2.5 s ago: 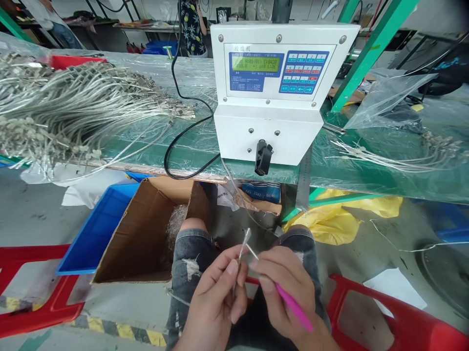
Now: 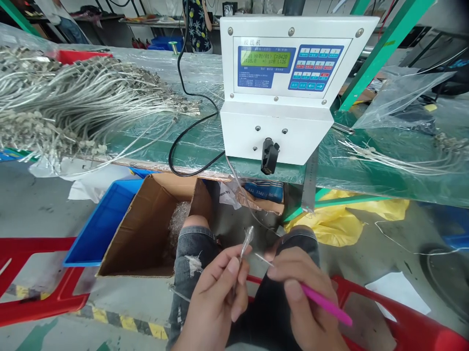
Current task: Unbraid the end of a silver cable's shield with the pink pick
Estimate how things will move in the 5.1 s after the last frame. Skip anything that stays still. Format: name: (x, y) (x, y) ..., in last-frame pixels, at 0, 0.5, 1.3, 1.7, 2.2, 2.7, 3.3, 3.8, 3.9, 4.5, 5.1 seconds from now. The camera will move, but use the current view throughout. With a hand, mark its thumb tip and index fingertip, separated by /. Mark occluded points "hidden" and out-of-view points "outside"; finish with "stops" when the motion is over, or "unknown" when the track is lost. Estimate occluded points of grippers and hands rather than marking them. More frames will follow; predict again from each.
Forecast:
pink-handled pick: (309, 292) (291, 300) (302, 264) (282, 262) (287, 262) (290, 258) (285, 257) (289, 251) (293, 254) (296, 257) (290, 257)
left hand: (240, 252)/(250, 249) (242, 256)/(250, 252) (241, 255)/(250, 255) (243, 258)/(242, 266) (244, 258)/(244, 267) (248, 261)/(246, 270) (241, 258)/(246, 272) (244, 260)/(248, 274) (243, 259)/(248, 272) (242, 255)/(245, 265) (240, 257)/(247, 267)
right hand: (283, 277)/(269, 279) (267, 287)/(253, 288) (283, 250)/(274, 240) (251, 258)/(267, 263) (253, 258)/(271, 264) (254, 256)/(274, 256) (252, 254)/(268, 258) (257, 251)/(276, 252) (258, 249)/(280, 254) (270, 248)/(284, 251) (256, 253)/(279, 257)

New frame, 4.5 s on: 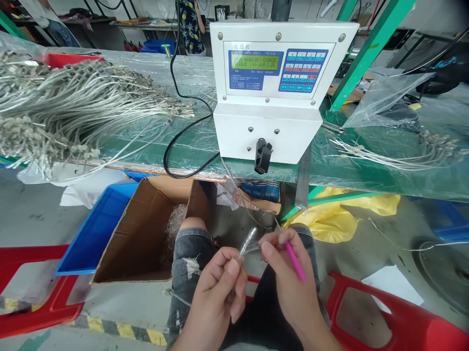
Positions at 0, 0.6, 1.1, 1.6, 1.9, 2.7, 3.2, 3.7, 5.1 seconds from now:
silver braided cable: (240, 256) (241, 256) (241, 254) (246, 275) (247, 274) (246, 268) (251, 280) (249, 272) (253, 280)
pink-handled pick: (291, 253) (284, 253) (281, 257) (284, 257) (291, 259) (294, 254) (286, 264) (347, 280) (293, 283)
left hand: (239, 253)/(242, 263) (237, 255)/(244, 265) (235, 253)/(241, 262) (243, 262)/(248, 289) (245, 263)/(248, 287) (243, 261)/(246, 281) (248, 274)/(254, 289) (242, 267)/(248, 281) (249, 274)/(251, 291)
right hand: (266, 246)/(280, 248) (252, 251)/(274, 254) (253, 252)/(273, 257) (263, 265)/(277, 258) (257, 259)/(283, 259) (271, 255)/(282, 254) (259, 260)/(278, 265) (333, 258)/(311, 244) (255, 282)/(250, 280)

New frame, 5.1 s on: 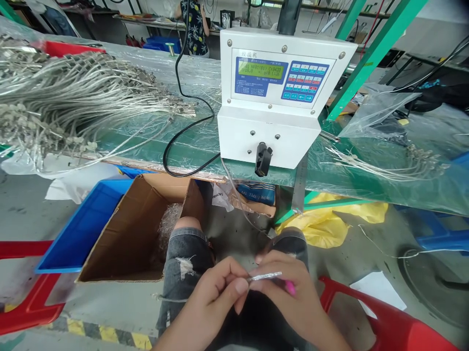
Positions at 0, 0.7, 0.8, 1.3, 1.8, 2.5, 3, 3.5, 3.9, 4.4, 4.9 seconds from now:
silver braided cable: (248, 280) (252, 275) (252, 278) (252, 268) (250, 267) (251, 274) (237, 259) (231, 248) (234, 250) (230, 244) (231, 246)
pink-handled pick: (287, 283) (289, 278) (288, 272) (288, 276) (284, 279) (274, 264) (283, 267) (283, 290) (267, 278) (275, 290) (262, 275)
left hand: (246, 274)/(246, 291) (249, 272)/(254, 278) (248, 274)/(254, 281) (248, 265)/(251, 273) (246, 262)/(249, 271) (242, 271)/(253, 273) (242, 264)/(247, 257) (234, 244)/(235, 259) stops
right hand: (250, 282)/(246, 280) (256, 275)/(259, 285) (255, 279)/(259, 286) (257, 272)/(253, 265) (255, 265)/(255, 276) (252, 268)/(254, 278) (255, 259)/(258, 273) (254, 267)/(257, 251) (248, 259)/(243, 267) (248, 268)/(251, 248) (246, 255)/(242, 259)

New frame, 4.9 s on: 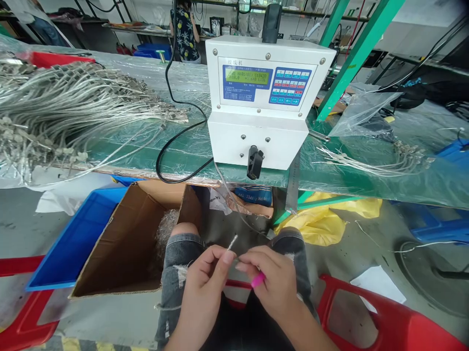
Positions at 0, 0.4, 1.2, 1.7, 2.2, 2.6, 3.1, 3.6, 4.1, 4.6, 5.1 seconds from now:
silver braided cable: (227, 252) (228, 251) (232, 254) (209, 246) (229, 255) (232, 256) (233, 253) (235, 258) (238, 272) (212, 246) (222, 252)
pink-handled pick: (259, 279) (260, 274) (259, 261) (275, 259) (256, 267) (262, 260) (269, 263) (259, 271) (258, 259) (282, 250) (249, 266)
left hand: (231, 250)/(232, 266) (232, 249)/(234, 265) (232, 254)/(233, 268) (214, 247)/(217, 261) (231, 257)/(231, 270) (231, 258)/(237, 253) (235, 252)/(239, 248) (234, 262)/(240, 263) (227, 274)/(245, 272) (213, 250)/(215, 250) (223, 256)/(223, 255)
right hand: (242, 260)/(238, 264) (249, 257)/(245, 269) (232, 262)/(227, 258) (258, 249)/(258, 267) (235, 266)/(229, 262) (246, 251)/(250, 271) (250, 258)/(248, 239) (247, 261)/(238, 265) (238, 270)/(242, 278) (259, 246)/(259, 252) (235, 253)/(229, 252)

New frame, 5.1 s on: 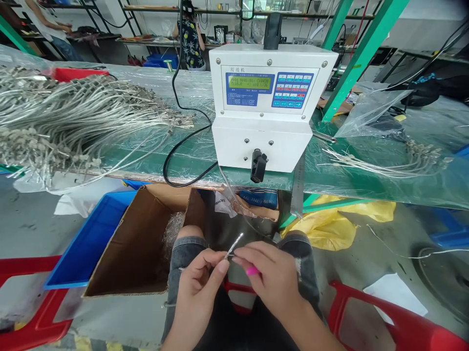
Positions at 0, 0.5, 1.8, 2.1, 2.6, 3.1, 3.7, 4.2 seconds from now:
silver braided cable: (226, 255) (235, 259) (228, 259) (235, 259) (225, 256) (217, 261) (218, 252) (219, 253)
pink-handled pick: (253, 270) (254, 269) (266, 278) (263, 273) (262, 283) (249, 265) (250, 272) (248, 263)
left hand: (227, 259)/(227, 259) (232, 258)/(238, 260) (231, 257)/(233, 271) (233, 258)/(236, 271) (229, 254)/(229, 269) (211, 265)/(225, 262) (212, 252)/(219, 250) (215, 254)/(225, 248)
right hand: (239, 256)/(233, 256) (244, 259)/(240, 268) (246, 263)/(242, 262) (251, 259)/(251, 275) (241, 266)/(234, 260) (231, 257)/(235, 268) (230, 256)/(223, 252) (231, 248)/(234, 263)

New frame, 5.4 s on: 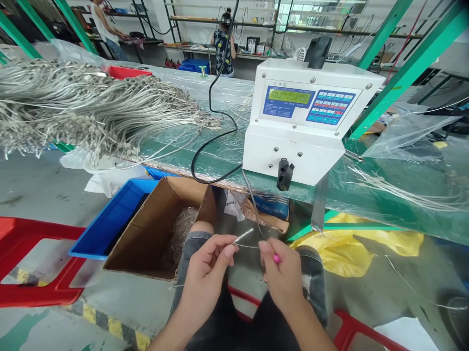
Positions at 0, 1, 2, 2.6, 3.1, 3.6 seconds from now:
silver braided cable: (234, 243) (231, 244) (219, 246) (123, 269) (99, 275) (151, 260)
pink-handled pick: (277, 258) (269, 259) (264, 259) (219, 256) (185, 253) (171, 263)
left hand: (233, 244)/(237, 241) (232, 245)/(236, 243) (221, 245)/(227, 240) (111, 275)/(134, 261) (99, 275)/(110, 269) (155, 255)/(162, 259)
right hand: (264, 241)/(267, 266) (256, 244)/(250, 252) (245, 248)/(242, 250) unknown

